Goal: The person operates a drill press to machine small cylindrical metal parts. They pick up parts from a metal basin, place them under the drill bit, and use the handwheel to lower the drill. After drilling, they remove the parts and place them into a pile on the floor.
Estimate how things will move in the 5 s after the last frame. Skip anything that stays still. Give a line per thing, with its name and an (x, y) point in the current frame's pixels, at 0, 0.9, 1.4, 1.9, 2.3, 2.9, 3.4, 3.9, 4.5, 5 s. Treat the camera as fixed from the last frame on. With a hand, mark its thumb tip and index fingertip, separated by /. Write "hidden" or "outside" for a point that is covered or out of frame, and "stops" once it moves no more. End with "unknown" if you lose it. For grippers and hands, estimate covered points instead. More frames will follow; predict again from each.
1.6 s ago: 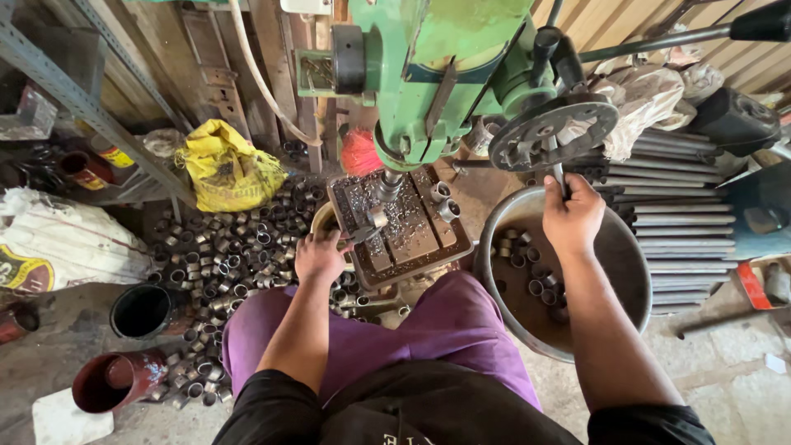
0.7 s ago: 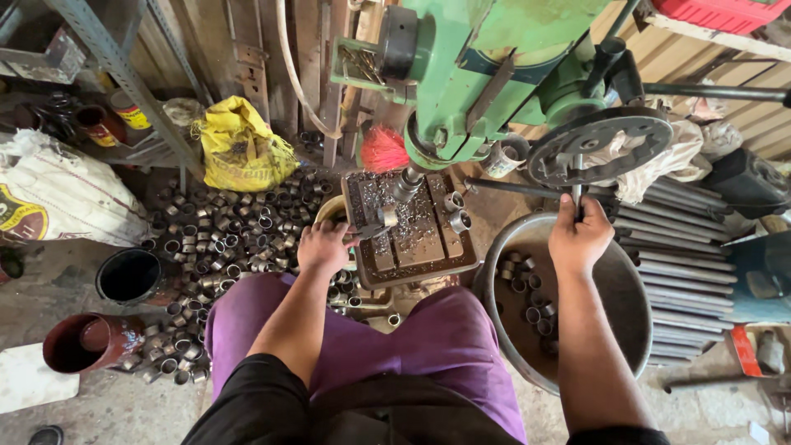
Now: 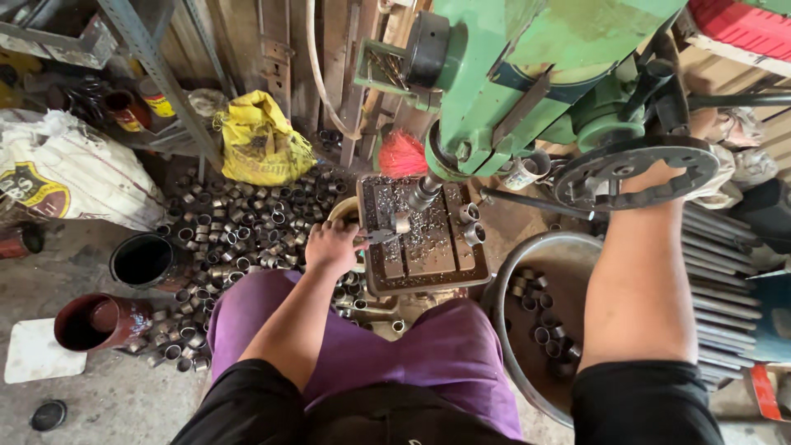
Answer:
red-handled metal pliers: (374, 237) (372, 237) (372, 235) (377, 235) (364, 237) (299, 239) (319, 241) (406, 283) (419, 293) (420, 293)
small cylindrical metal sleeve: (400, 224) (400, 224) (399, 223) (402, 222) (388, 221) (327, 221) hidden hidden hidden hidden
small cylindrical metal sleeve: hidden hidden hidden hidden hidden hidden hidden (490, 294) (459, 287) (452, 287)
left hand: (369, 243)/(354, 227) (368, 243)/(354, 233) (367, 238)/(351, 228) (370, 241)/(352, 233) (345, 248)/(340, 232) (279, 275)/(279, 258) (304, 266)/(304, 259) (383, 290)/(380, 287) (392, 300)/(395, 295) (392, 294)/(397, 289)
right hand: (683, 99)/(658, 84) (606, 222)/(604, 218) (608, 223)/(605, 208) (614, 249)/(680, 243) (630, 257)/(723, 255) (580, 331)/(587, 339) (573, 342)/(586, 346) (500, 286)/(488, 279) (475, 272)/(465, 271) (448, 273)/(448, 272)

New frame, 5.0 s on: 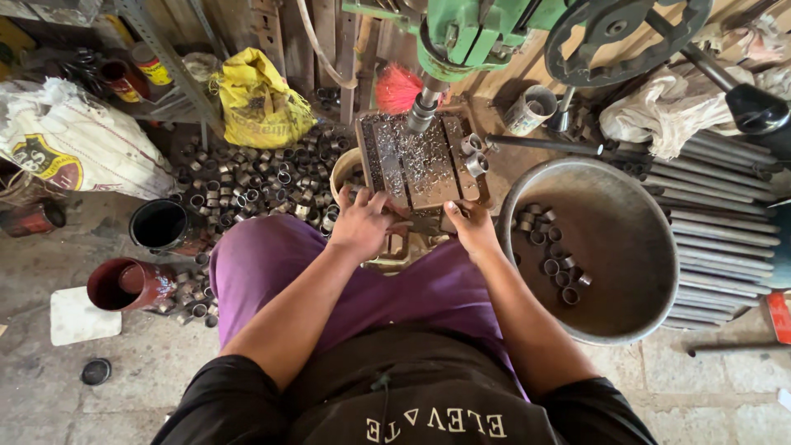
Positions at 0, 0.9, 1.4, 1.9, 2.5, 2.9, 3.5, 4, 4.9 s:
red-handled metal pliers: (418, 225) (374, 182) (374, 178) (374, 179) (373, 179) (369, 183) stops
drill press handwheel with feed levers: (624, 28) (628, 45) (643, 63) (641, 64) (632, 59) (636, 63) (644, 66) stops
small cylindrical metal sleeve: (451, 219) (399, 165) (400, 162) (398, 165) (396, 164) (392, 168) stops
left hand: (389, 228)/(395, 223) (367, 186)/(350, 177) (368, 185)/(349, 174) (368, 185)/(349, 176) (367, 186)/(348, 176) (362, 190)/(351, 179) stops
right hand: (447, 206)/(448, 208) (621, 149)/(633, 134) (614, 146)/(616, 146) (614, 143)/(615, 146) (596, 132)/(599, 158) (593, 139)/(594, 154) (589, 139)/(589, 150) (587, 137)/(587, 145) (590, 138)/(591, 160)

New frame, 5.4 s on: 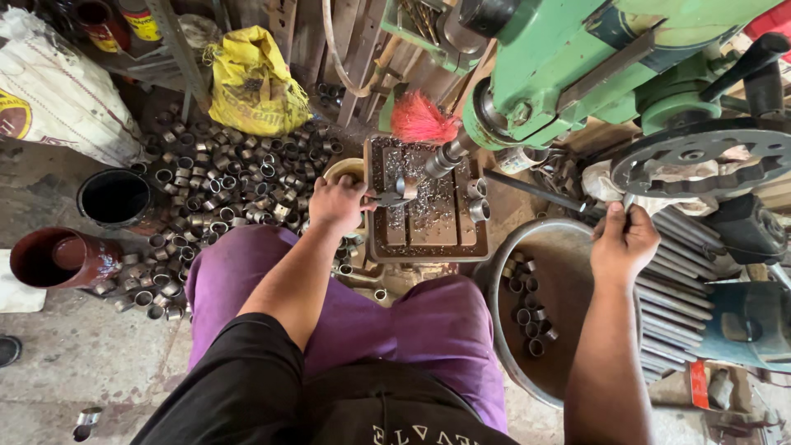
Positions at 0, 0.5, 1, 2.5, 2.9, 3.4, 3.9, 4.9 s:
red-handled metal pliers: (383, 199) (385, 199) (381, 200) (385, 193) (386, 194) (380, 192) (374, 191) (353, 193)
drill press handwheel with feed levers: (702, 157) (704, 162) (693, 160) (673, 144) (670, 144) (717, 156) stops
small cylindrical metal sleeve: (407, 188) (408, 189) (409, 188) (410, 183) (413, 184) (413, 177) (400, 174) (375, 175)
left hand: (375, 206)/(362, 191) (375, 207)/(363, 195) (367, 206)/(362, 194) (376, 200)/(362, 188) (375, 199)/(361, 191) (363, 200)/(371, 181) (347, 217)/(352, 190) (341, 224)/(334, 190)
right hand: (615, 202)/(604, 213) (643, 173)/(621, 170) (680, 121)/(668, 110) (632, 205)/(630, 198) (613, 195)/(619, 192) (699, 247)/outside (622, 291)/(643, 284) (475, 319)/(473, 313)

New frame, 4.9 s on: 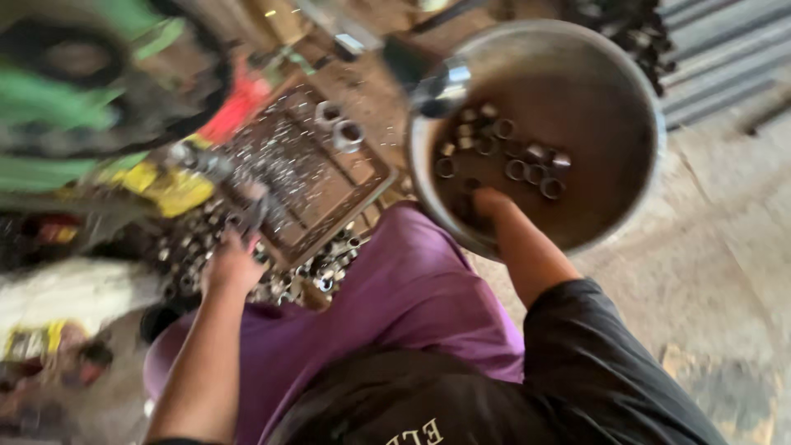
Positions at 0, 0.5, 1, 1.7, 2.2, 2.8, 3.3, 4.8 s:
red-handled metal pliers: (250, 222) (220, 234) (202, 247) (197, 260) (204, 281) (232, 246) (312, 254) (265, 212)
drill press handwheel with feed levers: (93, 64) (93, 64) (93, 64) (93, 64) (93, 64) (93, 64) (93, 64) (189, 28)
small cylindrical metal sleeve: (253, 192) (231, 201) hidden hidden hidden hidden hidden hidden
small cylindrical metal sleeve: hidden hidden hidden hidden (491, 172) (365, 199) (349, 220) (278, 182)
left hand: (261, 254)/(233, 234) (225, 268)/(229, 257) (207, 261)/(209, 269) (207, 273)/(204, 269) (219, 305)/(216, 283) (233, 288)/(236, 254) (291, 305)/(310, 275) (258, 230)/(250, 216)
right hand: (470, 220)/(469, 213) (473, 218)/(474, 212) (478, 222)/(480, 215) (476, 195)/(477, 190) (497, 164)/(493, 158) (374, 196)/(368, 176) (366, 230)/(354, 199) (367, 44)/(379, 18)

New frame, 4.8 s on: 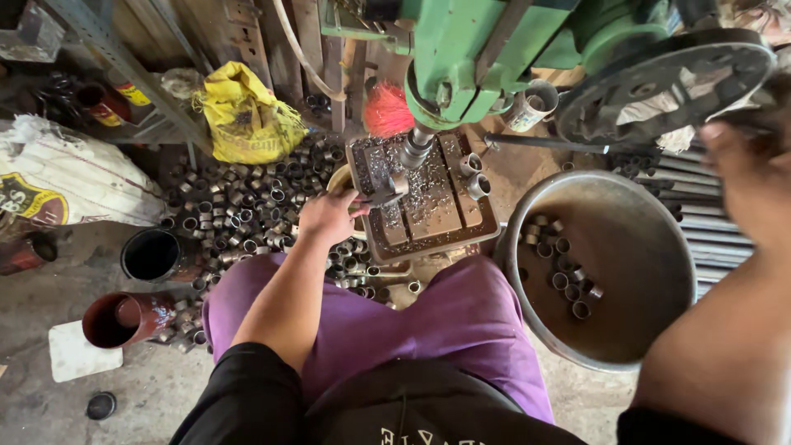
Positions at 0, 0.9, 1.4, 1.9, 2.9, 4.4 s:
drill press handwheel with feed levers: (661, 90) (645, 81) (634, 79) (612, 77) (621, 80) (618, 96)
right hand: (661, 142)/(675, 131) (615, 155)/(616, 149) (606, 147)/(614, 151) (595, 141)/(606, 138) (592, 135)/(597, 137) (649, 127)/(645, 111)

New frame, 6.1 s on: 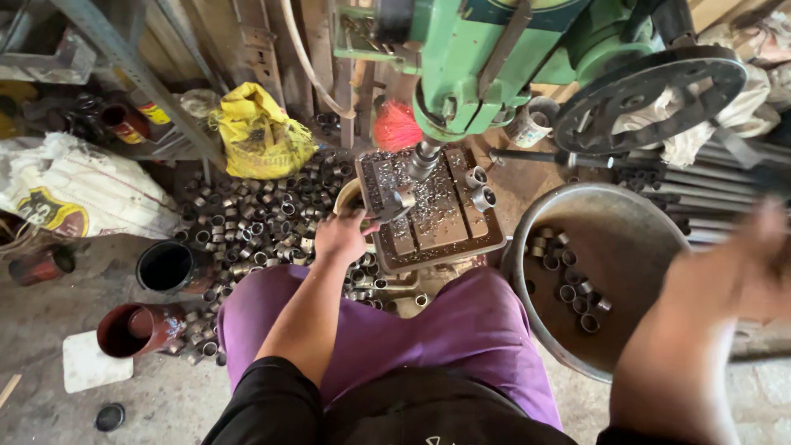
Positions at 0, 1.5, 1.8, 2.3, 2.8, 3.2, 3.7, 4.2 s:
red-handled metal pliers: (383, 215) (323, 231) (278, 245) (301, 246) (325, 243) (331, 244) (383, 250) (433, 269)
small cylindrical metal sleeve: hidden hidden hidden hidden hidden hidden (535, 255) (477, 256)
left hand: (377, 225)/(361, 218) (322, 250)/(317, 230) (287, 261)/(263, 238) (291, 282)/(286, 256) (313, 276)/(316, 253) (317, 277)/(316, 254) (367, 270)/(367, 270) (412, 293)/(415, 280)
right hand: (652, 178)/(729, 157) (566, 277)/(571, 270) (592, 279)/(596, 275) (546, 274)/(555, 271) (540, 280)/(543, 276) (537, 284)/(545, 280) (542, 267)/(547, 252) (485, 263)/(488, 237)

